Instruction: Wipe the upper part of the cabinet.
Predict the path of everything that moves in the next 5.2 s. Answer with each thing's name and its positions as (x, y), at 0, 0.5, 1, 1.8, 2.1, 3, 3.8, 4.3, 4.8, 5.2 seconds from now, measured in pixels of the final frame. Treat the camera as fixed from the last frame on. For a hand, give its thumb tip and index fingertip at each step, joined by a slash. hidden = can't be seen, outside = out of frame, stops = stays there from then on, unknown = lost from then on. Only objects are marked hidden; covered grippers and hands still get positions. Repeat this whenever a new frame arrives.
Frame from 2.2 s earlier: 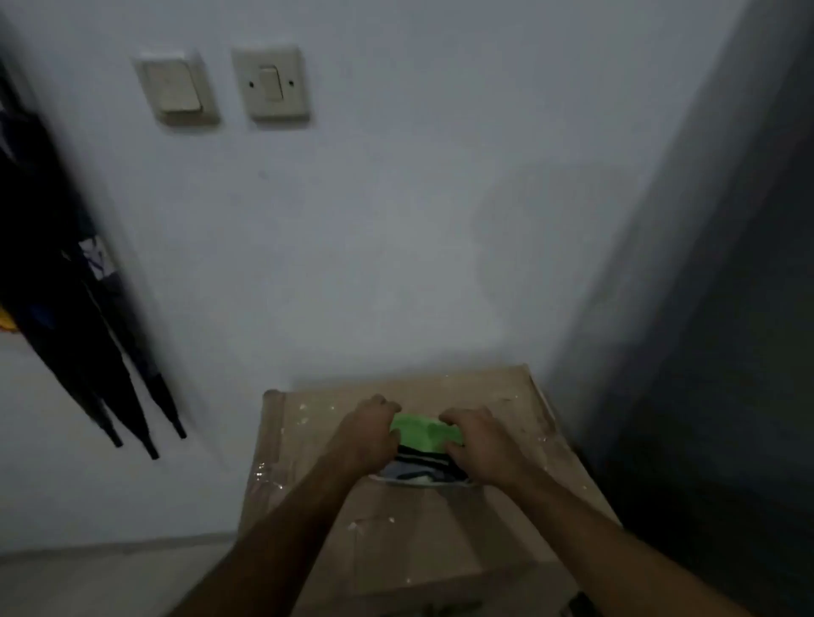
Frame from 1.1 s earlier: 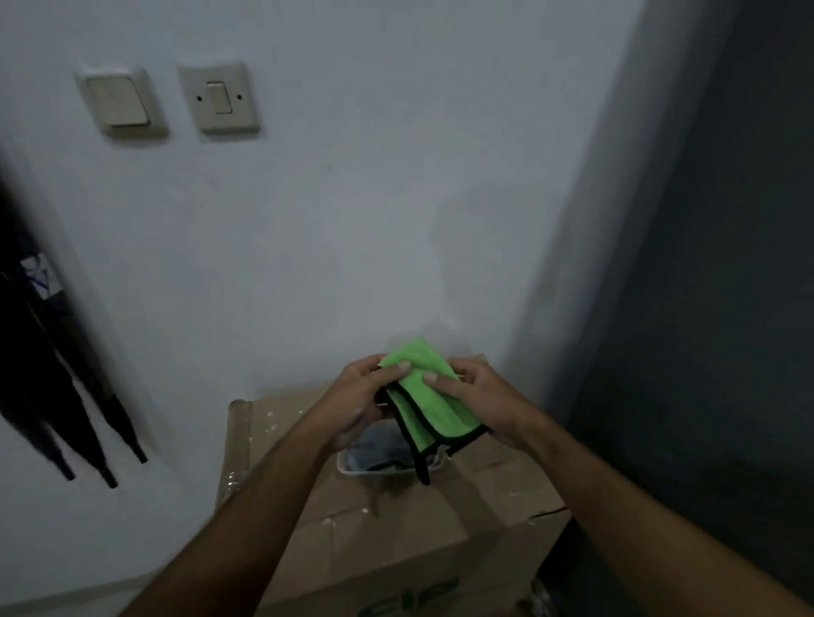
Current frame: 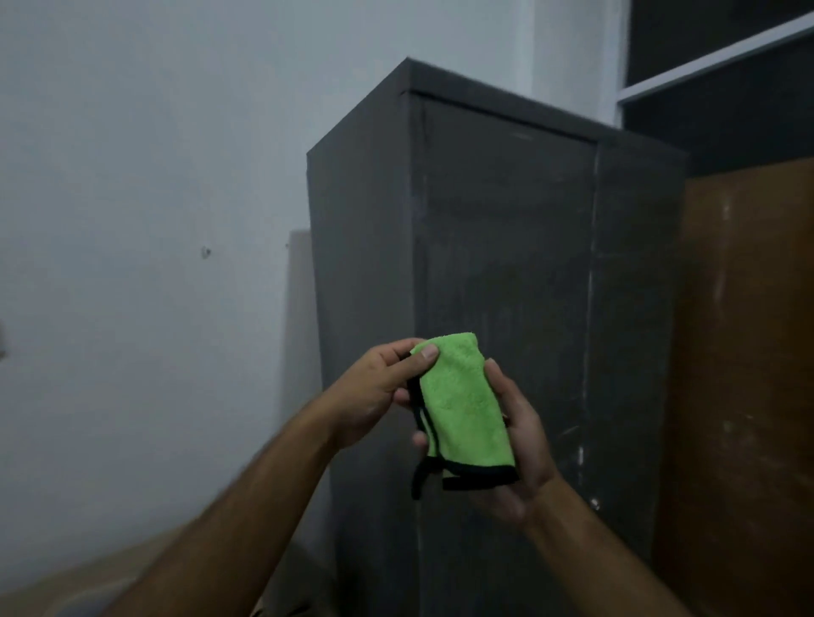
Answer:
green rag with black trim: (462, 411) (526, 214) (482, 114) (459, 100) (447, 114) (507, 108) (552, 127) (555, 123) (556, 130) (536, 98)
left hand: (433, 354)/(448, 364) (455, 211)/(460, 203) (436, 194)/(412, 155) (442, 198)/(410, 163) (446, 203)/(421, 173) (459, 218)/(445, 186) (461, 218)/(438, 184) stops
right hand: (479, 360)/(415, 371) (525, 188)/(522, 183) (480, 140)/(480, 109) (466, 125)/(447, 97) (457, 140)/(438, 114) (511, 128)/(501, 102) (556, 143)/(547, 118) (553, 141)/(551, 117) (561, 152)/(547, 131) (535, 115)/(531, 98)

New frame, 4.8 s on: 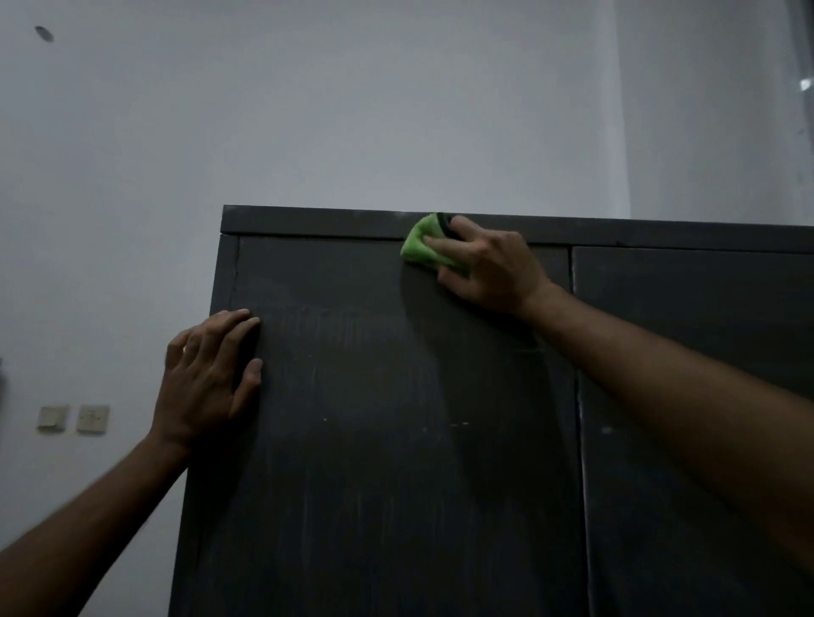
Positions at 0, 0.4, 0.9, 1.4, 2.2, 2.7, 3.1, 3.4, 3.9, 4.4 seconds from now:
green rag with black trim: (434, 240) (394, 209) (328, 224) (320, 215) (462, 212) (476, 232) (526, 237) (579, 222) (594, 242) (659, 256)
left hand: (259, 360)/(249, 318) (258, 359)/(248, 318) (259, 359)/(249, 318) (257, 359)/(249, 318) (259, 359)/(250, 319) (261, 359)/(249, 317) (359, 369)/(350, 333) (490, 385)/(483, 338) (498, 388)/(484, 338) (504, 389)/(487, 339)
right hand: (441, 269)/(431, 243) (391, 229)/(396, 210) (328, 247)/(334, 225) (313, 237)/(325, 223) (447, 225)/(462, 202) (472, 254)/(478, 225) (524, 258)/(527, 228) (568, 238)/(578, 212) (590, 266)/(591, 235) (665, 277)/(658, 248)

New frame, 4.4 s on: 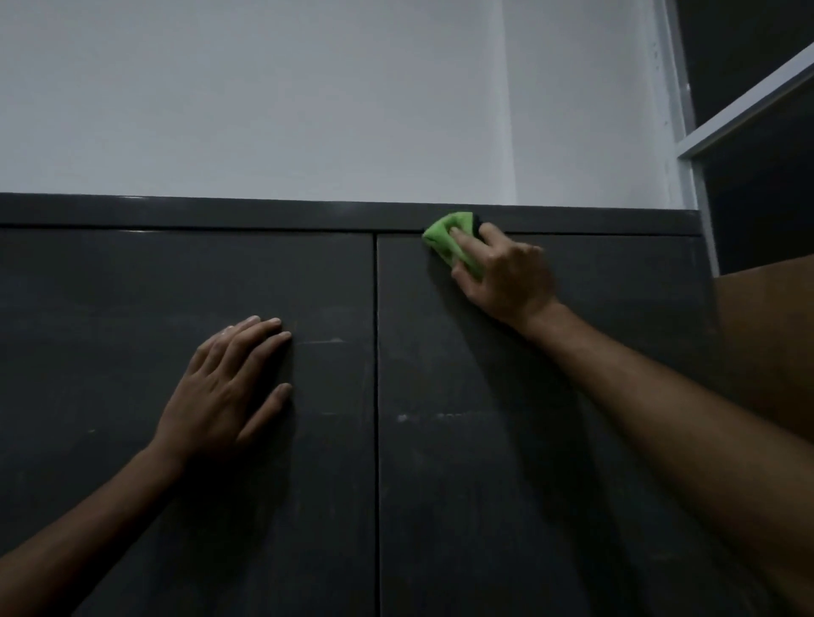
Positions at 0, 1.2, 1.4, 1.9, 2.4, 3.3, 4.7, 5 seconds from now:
green rag with black trim: (454, 239) (519, 224) (528, 200) (543, 230) (596, 225) (629, 213) (703, 240) (654, 269)
left hand: (286, 384)/(281, 332) (294, 385)/(282, 336) (293, 385)/(282, 336) (294, 392)/(280, 336) (310, 385)/(283, 333) (358, 386)/(332, 338) (451, 419)/(416, 357) (452, 420)/(415, 357)
right hand: (456, 260)/(458, 232) (518, 243)/(523, 216) (516, 211)/(524, 196) (534, 245)/(541, 223) (593, 236)/(596, 216) (617, 223)/(622, 213) (701, 251)/(703, 231) (658, 290)/(649, 258)

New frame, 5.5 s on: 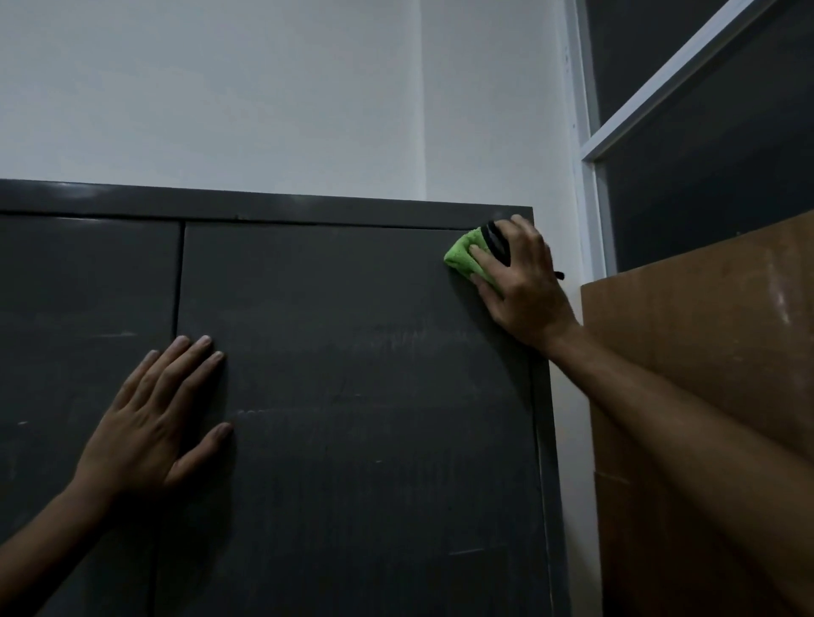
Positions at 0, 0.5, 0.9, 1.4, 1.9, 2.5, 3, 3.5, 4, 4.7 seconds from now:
green rag with black trim: (480, 253) (485, 245) (485, 266) (502, 264) (479, 333) (495, 288) (454, 342) (433, 331) (427, 292) (388, 292)
right hand: (479, 269)/(481, 240) (485, 265)/(483, 235) (492, 284)/(490, 255) (496, 290)/(504, 258) (485, 357)/(481, 326) (488, 302)/(494, 279) (454, 367)/(451, 340) (442, 350)/(429, 327) (424, 310)/(423, 287) (391, 312)/(384, 293)

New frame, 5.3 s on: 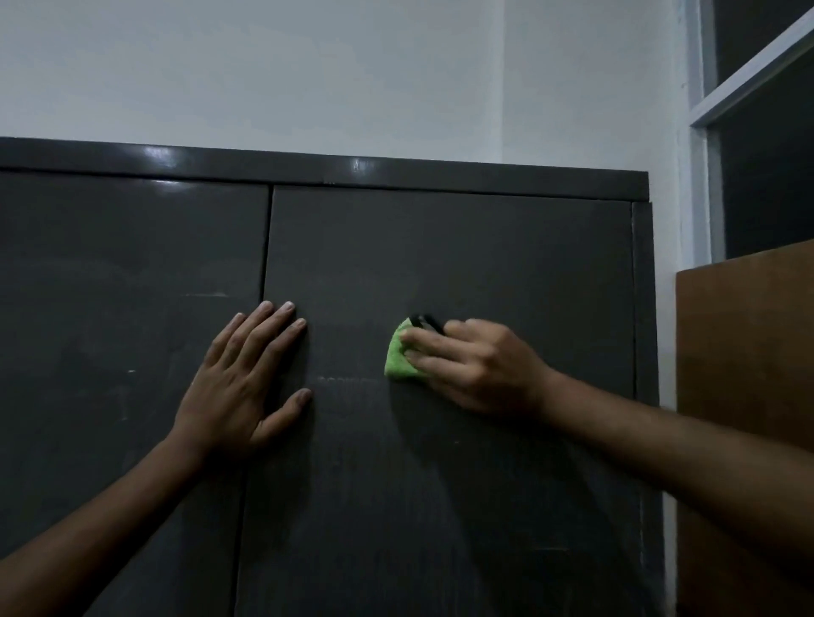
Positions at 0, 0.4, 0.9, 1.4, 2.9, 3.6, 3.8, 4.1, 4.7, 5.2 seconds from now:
green rag with black trim: (412, 347) (387, 344) (402, 252) (387, 266) (273, 256) (250, 240) (203, 352) (198, 298) (199, 251) (139, 282)
left hand: (308, 389)/(298, 318) (308, 389)/(298, 318) (307, 389)/(296, 318) (306, 391)/(295, 320) (211, 415)/(209, 344) (153, 433)/(157, 356) (153, 436)/(159, 359) (153, 435)/(156, 359) (141, 438)/(142, 364) (4, 471)/(12, 391)
right hand: (424, 365)/(413, 350) (400, 362)/(387, 346) (405, 275)/(399, 258) (381, 293)/(380, 269) (270, 281)/(269, 260) (248, 256)/(248, 235) (212, 370)/(208, 353) (200, 326)/(194, 300) (202, 276)/(198, 252) (137, 312)/(134, 284)

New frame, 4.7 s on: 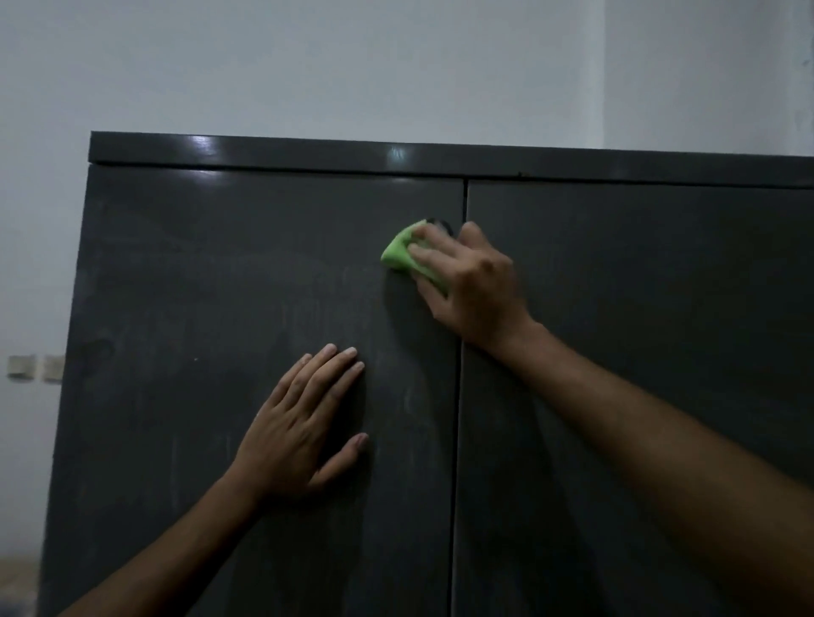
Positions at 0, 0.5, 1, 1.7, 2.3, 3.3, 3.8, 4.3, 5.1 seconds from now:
green rag with black trim: (415, 248) (354, 279) (283, 343) (231, 309) (226, 242) (135, 318) (151, 221) (124, 218) (59, 300)
left hand: (365, 431)/(354, 359) (240, 459)/(236, 384) (221, 472)/(224, 394) (207, 471)/(217, 397) (157, 466)/(165, 396) (153, 469)/(163, 396) stops
right hand: (418, 273)/(412, 249) (353, 308)/(348, 281) (296, 365)/(286, 347) (233, 339)/(227, 313) (227, 263)/(226, 242) (149, 335)/(139, 316) (154, 239)/(154, 226) (122, 246)/(126, 234) (60, 319)/(61, 308)

